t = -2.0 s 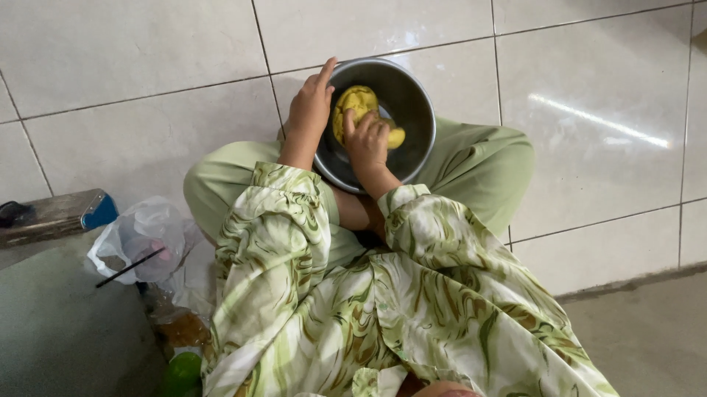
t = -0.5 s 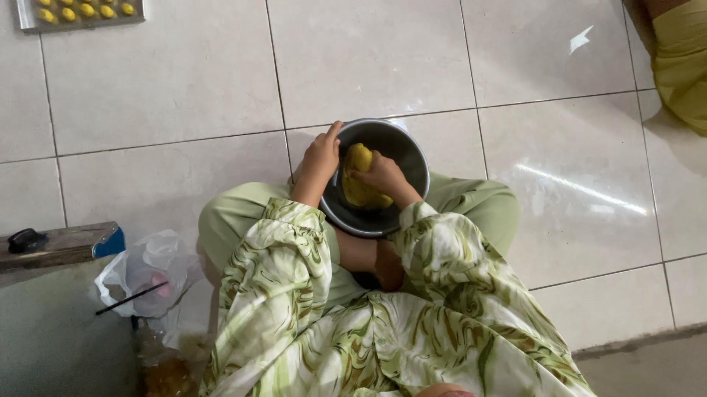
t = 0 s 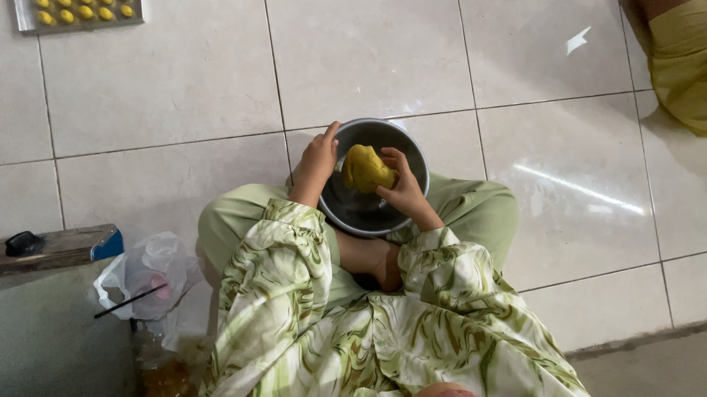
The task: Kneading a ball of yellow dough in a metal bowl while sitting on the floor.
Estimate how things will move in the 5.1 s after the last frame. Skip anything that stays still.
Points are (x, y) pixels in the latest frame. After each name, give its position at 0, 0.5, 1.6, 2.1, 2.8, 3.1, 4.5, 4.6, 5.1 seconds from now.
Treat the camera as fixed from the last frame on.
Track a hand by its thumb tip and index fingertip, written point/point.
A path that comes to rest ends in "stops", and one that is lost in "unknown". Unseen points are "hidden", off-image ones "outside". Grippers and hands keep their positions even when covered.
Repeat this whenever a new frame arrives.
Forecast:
yellow dough ball: (366, 169) (356, 183) (353, 184) (362, 179) (357, 181) (362, 177) (369, 181) (373, 179) (354, 173)
right hand: (377, 189)/(383, 147) (343, 204)/(342, 171) (343, 182)/(361, 156) (360, 188)/(371, 153) (348, 176)/(363, 162) (367, 190)/(375, 166) (377, 206)/(390, 178) (370, 192)/(400, 177) (351, 171)/(373, 165)

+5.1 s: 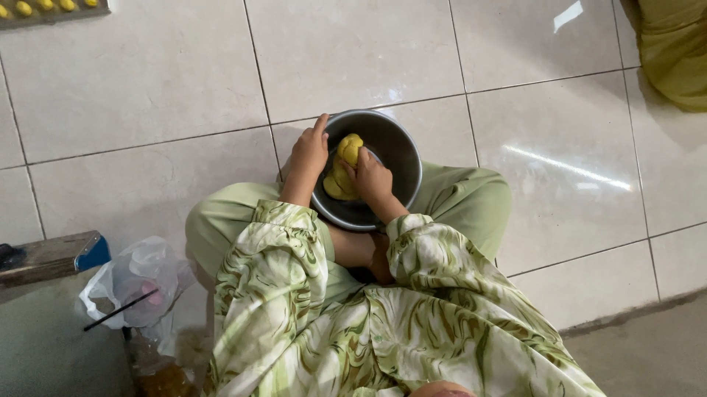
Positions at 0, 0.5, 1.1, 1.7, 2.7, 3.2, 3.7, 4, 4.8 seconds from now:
yellow dough ball: (344, 168) (350, 167) (344, 161) (344, 177) (359, 180) (351, 178) (357, 180) (355, 181) (353, 154)
left hand: (324, 134)/(325, 115) (325, 134)/(326, 115) (324, 135)/(325, 115) (324, 134)/(325, 115) (375, 182)/(367, 168) (378, 168)/(371, 153) (365, 184)/(352, 159) (352, 183)/(356, 177) (359, 175)/(372, 133)
right hand: (340, 165)/(362, 159) (357, 192)/(374, 171) (346, 152)/(359, 133) (344, 182)/(366, 170) (406, 153)/(406, 142) (402, 149)/(405, 137) stops

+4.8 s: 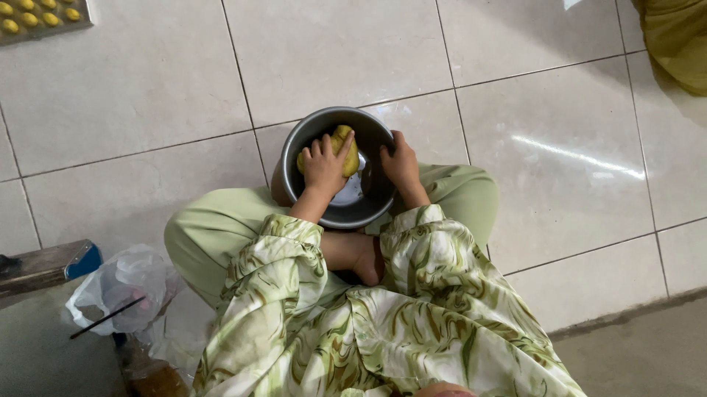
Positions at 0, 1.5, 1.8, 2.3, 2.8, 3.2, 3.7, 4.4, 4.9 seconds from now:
yellow dough ball: (334, 154) (351, 177) (343, 190) (357, 196) (347, 179) (345, 191) (345, 189) (340, 178) (337, 182)
left hand: (342, 176)/(351, 133) (357, 176)/(342, 152) (358, 190)/(328, 169) (372, 189)/(356, 182) (343, 150)/(323, 153) (352, 179)/(334, 171) (363, 164)/(335, 168) (337, 175)/(321, 172) (352, 167)/(330, 162)

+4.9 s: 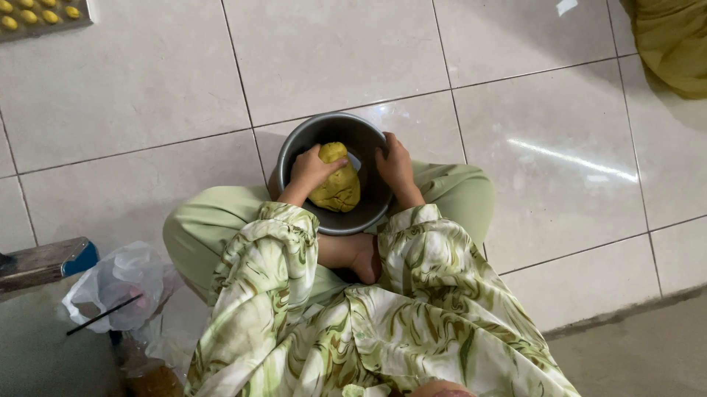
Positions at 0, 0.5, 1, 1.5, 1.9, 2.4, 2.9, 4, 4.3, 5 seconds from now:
yellow dough ball: (335, 179) (345, 177) (338, 175) (340, 180) (321, 171) (329, 184) (321, 195) (323, 189) (310, 190) (332, 181)
left hand: (349, 163)/(327, 158) (351, 168)/(340, 157) (347, 157)/(325, 150) (350, 171)/(339, 156) (304, 160)/(302, 164) (287, 145)/(289, 122) stops
right hand: (377, 149)/(381, 135) (379, 152)/(382, 137) (377, 150)/(382, 136) (378, 156)/(382, 128) (311, 166)/(308, 139) (316, 172)/(317, 145) (312, 198)/(314, 174) (315, 201)/(326, 191) (306, 185)/(319, 178) (324, 199)/(332, 182)

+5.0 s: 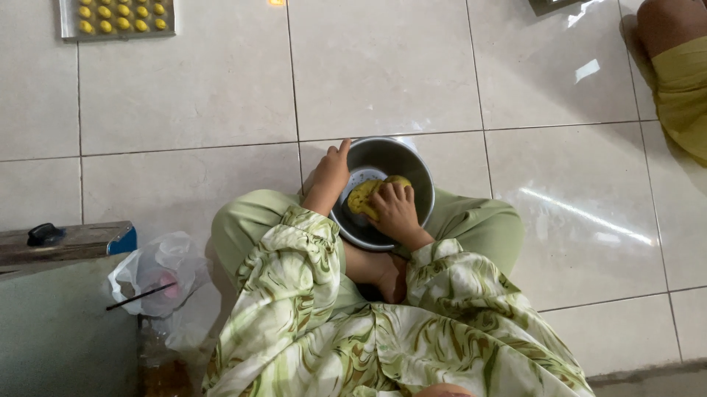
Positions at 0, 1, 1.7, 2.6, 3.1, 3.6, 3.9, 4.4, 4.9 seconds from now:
right hand: (365, 213)/(376, 198) (361, 202)/(371, 188) (380, 187)/(374, 172) (352, 184)/(370, 179) (385, 190)/(395, 180) (374, 181)/(374, 171) (358, 178)/(374, 177) (365, 187)/(380, 180) (337, 201)/(354, 190)

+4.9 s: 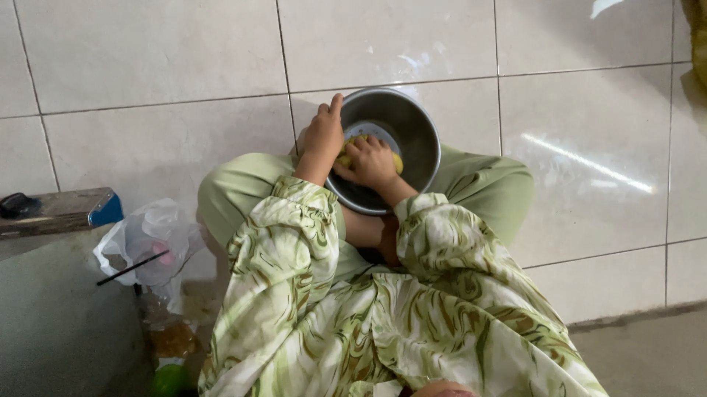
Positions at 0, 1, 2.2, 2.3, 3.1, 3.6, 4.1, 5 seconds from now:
yellow dough ball: (368, 157) (358, 150) (362, 157) (361, 158) (348, 152) (360, 160) (351, 152) (361, 147)
right hand: (335, 164)/(353, 151) (342, 167)/(367, 138) (355, 162)/(372, 142) (356, 163)/(372, 145) (345, 172)/(357, 145) (365, 163)/(369, 146) (341, 153)/(361, 140) (360, 131)/(377, 138)

